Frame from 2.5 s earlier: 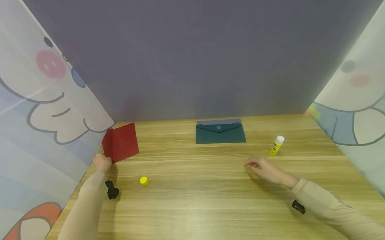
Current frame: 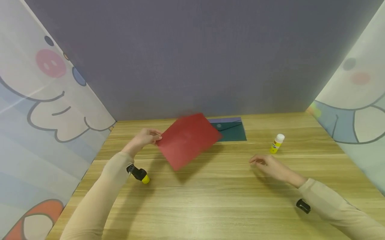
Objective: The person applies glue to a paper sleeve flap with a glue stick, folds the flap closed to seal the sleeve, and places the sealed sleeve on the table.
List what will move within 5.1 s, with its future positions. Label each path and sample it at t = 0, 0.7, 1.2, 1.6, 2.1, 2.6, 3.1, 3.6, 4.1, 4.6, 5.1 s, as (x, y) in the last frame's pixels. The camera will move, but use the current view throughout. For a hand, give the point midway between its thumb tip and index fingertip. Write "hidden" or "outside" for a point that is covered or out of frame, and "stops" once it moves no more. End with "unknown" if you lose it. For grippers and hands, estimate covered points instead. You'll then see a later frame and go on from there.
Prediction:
red paper envelope: (190, 142) (215, 158) (221, 166) (222, 171) stops
left hand: (160, 138) (187, 144) (196, 150) (199, 155) (199, 158) (199, 154) (203, 172) (205, 173) (205, 170) (204, 168) unknown
right hand: (255, 165) (256, 160) (255, 162) (252, 164) (251, 165) (250, 166) (244, 171) (242, 169) (241, 168) (241, 168) (249, 162)

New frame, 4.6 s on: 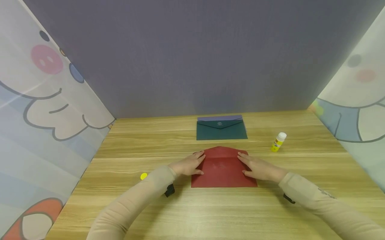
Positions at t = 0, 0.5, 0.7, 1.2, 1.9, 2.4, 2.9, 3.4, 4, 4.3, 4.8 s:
yellow glue stick: (279, 142) (279, 142) (279, 142) (279, 142) (279, 142) (277, 141) (271, 139) (255, 142) (240, 146) (230, 150) (219, 156)
right hand: (243, 167) (251, 161) (261, 158) (281, 152) (282, 144) (281, 144) (275, 140) (260, 144) (242, 146) (231, 152) (219, 158)

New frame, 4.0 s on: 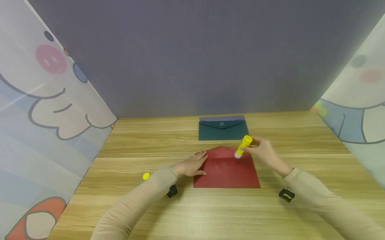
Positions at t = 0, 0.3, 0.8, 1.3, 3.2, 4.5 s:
yellow glue stick: (243, 147) (233, 151) (222, 156) (218, 158) (234, 159) (220, 159)
right hand: (245, 146) (233, 153) (221, 158) (217, 160) (235, 162) (219, 161)

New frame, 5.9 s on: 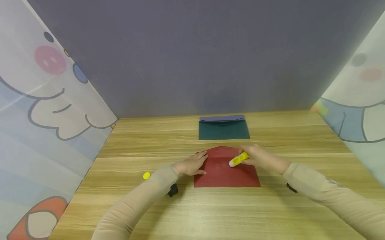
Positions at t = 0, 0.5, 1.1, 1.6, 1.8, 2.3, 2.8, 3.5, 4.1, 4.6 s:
yellow glue stick: (239, 159) (241, 161) (250, 151) (265, 141) (272, 140) (280, 140) stops
right hand: (243, 162) (250, 159) (253, 155) (269, 143) (275, 141) (283, 140) (284, 142) (289, 140) (270, 142) (247, 157)

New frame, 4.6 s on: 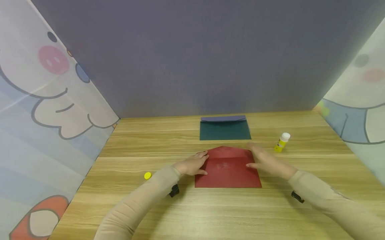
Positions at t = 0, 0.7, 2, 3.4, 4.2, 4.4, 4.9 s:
right hand: (248, 158) (247, 161) (243, 169) (220, 178) (226, 180) (231, 180) (237, 179)

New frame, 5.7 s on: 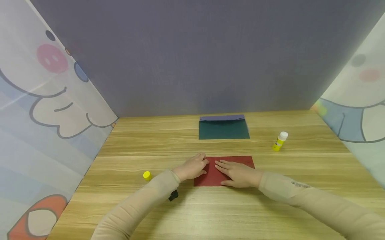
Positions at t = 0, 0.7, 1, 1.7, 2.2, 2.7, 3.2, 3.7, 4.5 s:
red paper envelope: (225, 171) (226, 171) (225, 171) (225, 171) (225, 170) (225, 171) (226, 171) (226, 155) (226, 126)
left hand: (208, 171) (208, 171) (207, 171) (207, 173) (199, 166) (194, 170) (194, 173) (193, 156) (197, 127)
right hand: (219, 179) (223, 179) (232, 177) (241, 170) (256, 162) (262, 166) (260, 170) (260, 156) (255, 125)

